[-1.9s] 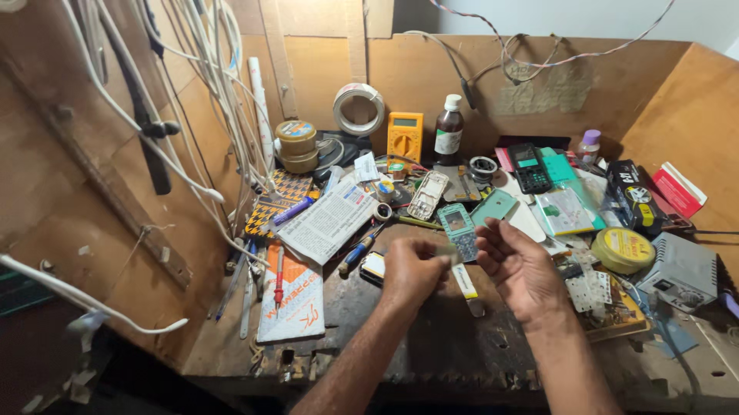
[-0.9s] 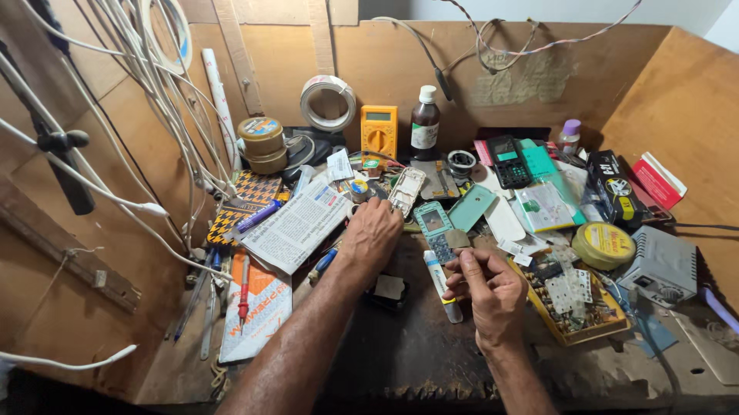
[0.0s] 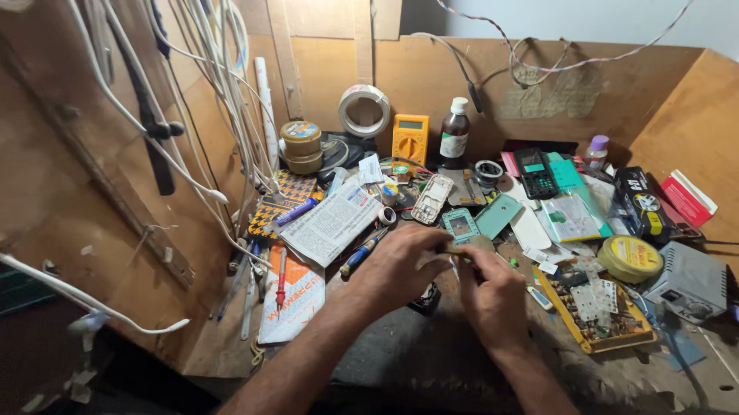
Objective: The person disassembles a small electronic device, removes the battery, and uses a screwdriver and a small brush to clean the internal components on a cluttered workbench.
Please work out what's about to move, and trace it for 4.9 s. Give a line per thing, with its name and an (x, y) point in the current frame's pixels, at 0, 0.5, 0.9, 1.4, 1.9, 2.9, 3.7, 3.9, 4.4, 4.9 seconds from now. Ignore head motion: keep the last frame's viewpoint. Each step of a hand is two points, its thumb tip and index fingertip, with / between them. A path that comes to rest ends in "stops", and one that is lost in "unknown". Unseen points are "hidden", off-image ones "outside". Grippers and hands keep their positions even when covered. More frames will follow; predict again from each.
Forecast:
black phone housing: (423, 297) (400, 278) (390, 274) (387, 276) (389, 275) stops
thin yellow screwdriver with black cap: (448, 250) (463, 255) (425, 249) (410, 247) (411, 247) (437, 241) (439, 243) (435, 240) (434, 239) (443, 245)
left hand: (442, 265)/(448, 247) (406, 297)/(390, 251) (398, 288)/(376, 246) (397, 290)/(376, 249) (395, 291)/(378, 247) (400, 292)/(385, 260) (398, 290)/(377, 254) stops
right hand: (457, 258)/(459, 243) (461, 248)/(461, 261) (414, 258)/(425, 251) (399, 270)/(416, 256) (397, 276)/(408, 252) (440, 239)/(439, 235) (446, 235)/(446, 241) (438, 236)/(438, 241) (438, 233)/(439, 242) (454, 236)/(453, 244)

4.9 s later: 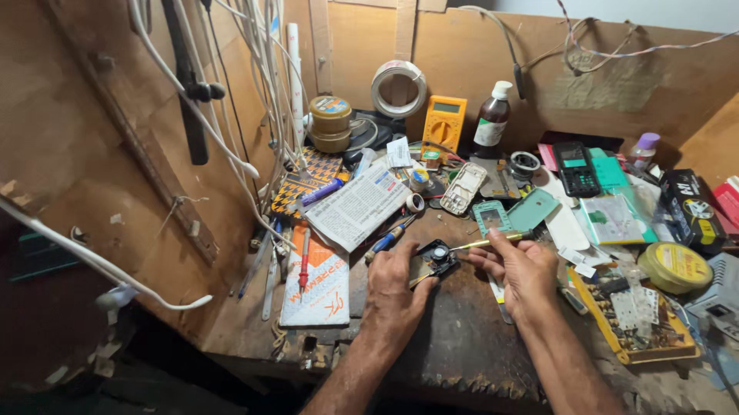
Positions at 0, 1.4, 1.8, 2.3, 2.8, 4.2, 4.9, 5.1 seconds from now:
thin yellow screwdriver with black cap: (488, 241) (481, 268) (467, 281) (482, 274) (475, 255) (480, 264) (489, 245) (487, 264)
right hand: (493, 231)/(490, 240) (471, 271)/(474, 263) (463, 294)/(465, 275) (469, 275)/(470, 258) (463, 255)/(464, 252) (466, 264)/(463, 252) (477, 242)/(477, 238) (476, 261)/(474, 256)

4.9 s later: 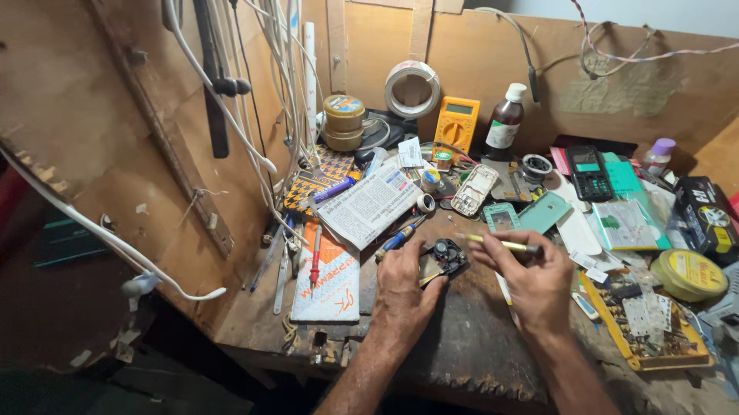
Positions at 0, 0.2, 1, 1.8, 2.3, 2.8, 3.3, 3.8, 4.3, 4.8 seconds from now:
thin yellow screwdriver with black cap: (503, 243) (501, 263) (488, 260) (485, 271) (484, 260) (490, 266) (489, 250) (489, 249) (479, 251) (509, 236)
right hand: (492, 240)/(492, 236) (490, 259)/(488, 254) (475, 260)/(474, 255) (469, 270)/(469, 254) (471, 262)/(467, 255) (476, 266)/(476, 253) (478, 247)/(487, 243) (477, 248)/(485, 243) (465, 250)/(473, 247) (497, 226)/(510, 225)

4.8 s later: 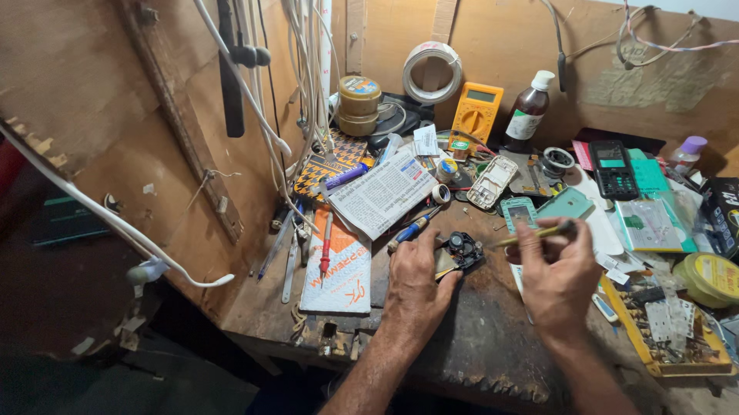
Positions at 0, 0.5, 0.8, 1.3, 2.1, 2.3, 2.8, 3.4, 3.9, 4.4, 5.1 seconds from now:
black phone housing: (453, 257) (453, 260) (460, 266) (481, 277) (481, 277) (481, 277) (480, 260) (480, 246) (473, 248) (459, 247) (450, 247)
phone circuit board with screen: (448, 259) (448, 260) (454, 265) (458, 273) (458, 273) (458, 267) (459, 257) (460, 247) (456, 252) (450, 252) (446, 252)
thin yellow screwdriver with black cap: (535, 235) (537, 242) (532, 253) (534, 252) (546, 268) (546, 268) (546, 268) (546, 268) hidden hidden hidden
metal tweezers: (289, 273) (289, 273) (289, 273) (352, 276) (465, 282) (492, 284) (540, 288) (523, 280) (502, 253) (500, 250) (493, 246)
left hand: (457, 275)/(436, 232) (456, 277)/(437, 229) (466, 280)/(447, 230) (288, 248)/(284, 234) (456, 299)/(453, 274) (473, 268)/(473, 257) (479, 251)/(473, 240) (461, 257)/(445, 231) (463, 269)/(446, 226) (461, 269)/(444, 228) (459, 269)/(440, 228)
right hand: (523, 224)/(536, 224) (529, 251)/(544, 255) (522, 262)/(539, 268) (526, 259)/(541, 257) (489, 273)/(468, 274) (520, 264)/(495, 270) (530, 268)/(510, 274) (535, 267)/(507, 264) (496, 246)/(501, 244) (479, 241)/(491, 243) (476, 243)/(488, 244)

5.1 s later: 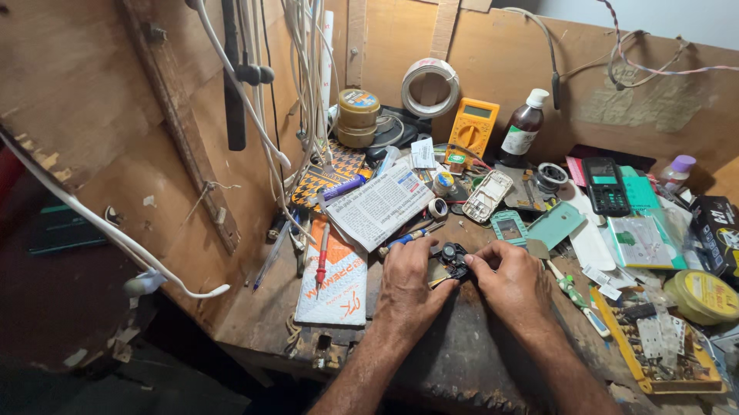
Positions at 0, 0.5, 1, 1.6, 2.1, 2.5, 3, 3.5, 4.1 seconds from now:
black phone housing: (443, 265) (443, 265) (442, 265) (440, 264) (439, 266) (441, 266) (445, 265) (461, 251) (476, 258)
phone circuit board with screen: (440, 267) (440, 268) (440, 268) (438, 267) (438, 269) (438, 269) (440, 268) (456, 260) (446, 275)
metal tweezers: (487, 262) (487, 261) (487, 263) (485, 259) (484, 257) (484, 257) (510, 253) (502, 275) (512, 281)
left hand: (453, 284)/(435, 243) (453, 284)/(435, 243) (454, 285)/(436, 244) (450, 284)/(434, 244) (451, 285)/(432, 244) (453, 285)/(434, 247) (454, 279)/(432, 243) (464, 247)/(454, 239) (440, 236)/(454, 242)
right hand: (470, 259)/(482, 260) (468, 258)/(482, 261) (466, 258)/(482, 264) (460, 256)/(477, 258) (468, 257)/(480, 263) (468, 259)/(478, 269) (502, 252)/(502, 272) (473, 274)/(466, 270) (485, 272)/(479, 276)

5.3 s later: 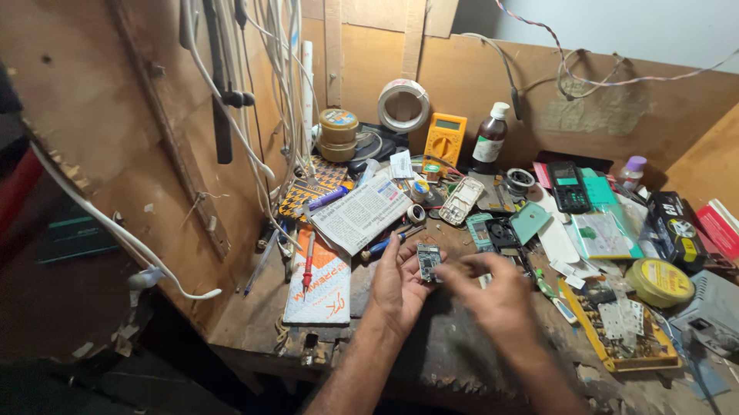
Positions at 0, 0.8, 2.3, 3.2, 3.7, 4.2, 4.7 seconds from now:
phone circuit board with screen: (428, 263) (453, 260) (431, 278) (437, 272) (437, 265) stops
metal tweezers: (473, 271) (490, 261) (480, 280) (495, 273) (478, 257) stops
left hand: (393, 236)/(420, 243) (398, 231)/(424, 246) (408, 283)/(409, 245) (429, 285)/(419, 240) stops
right hand: (444, 270)/(468, 260) (458, 282)/(467, 260) (464, 293)/(472, 267) (483, 268)/(491, 257) (483, 268)/(486, 255) (479, 273)/(485, 255) (482, 270)/(492, 255)

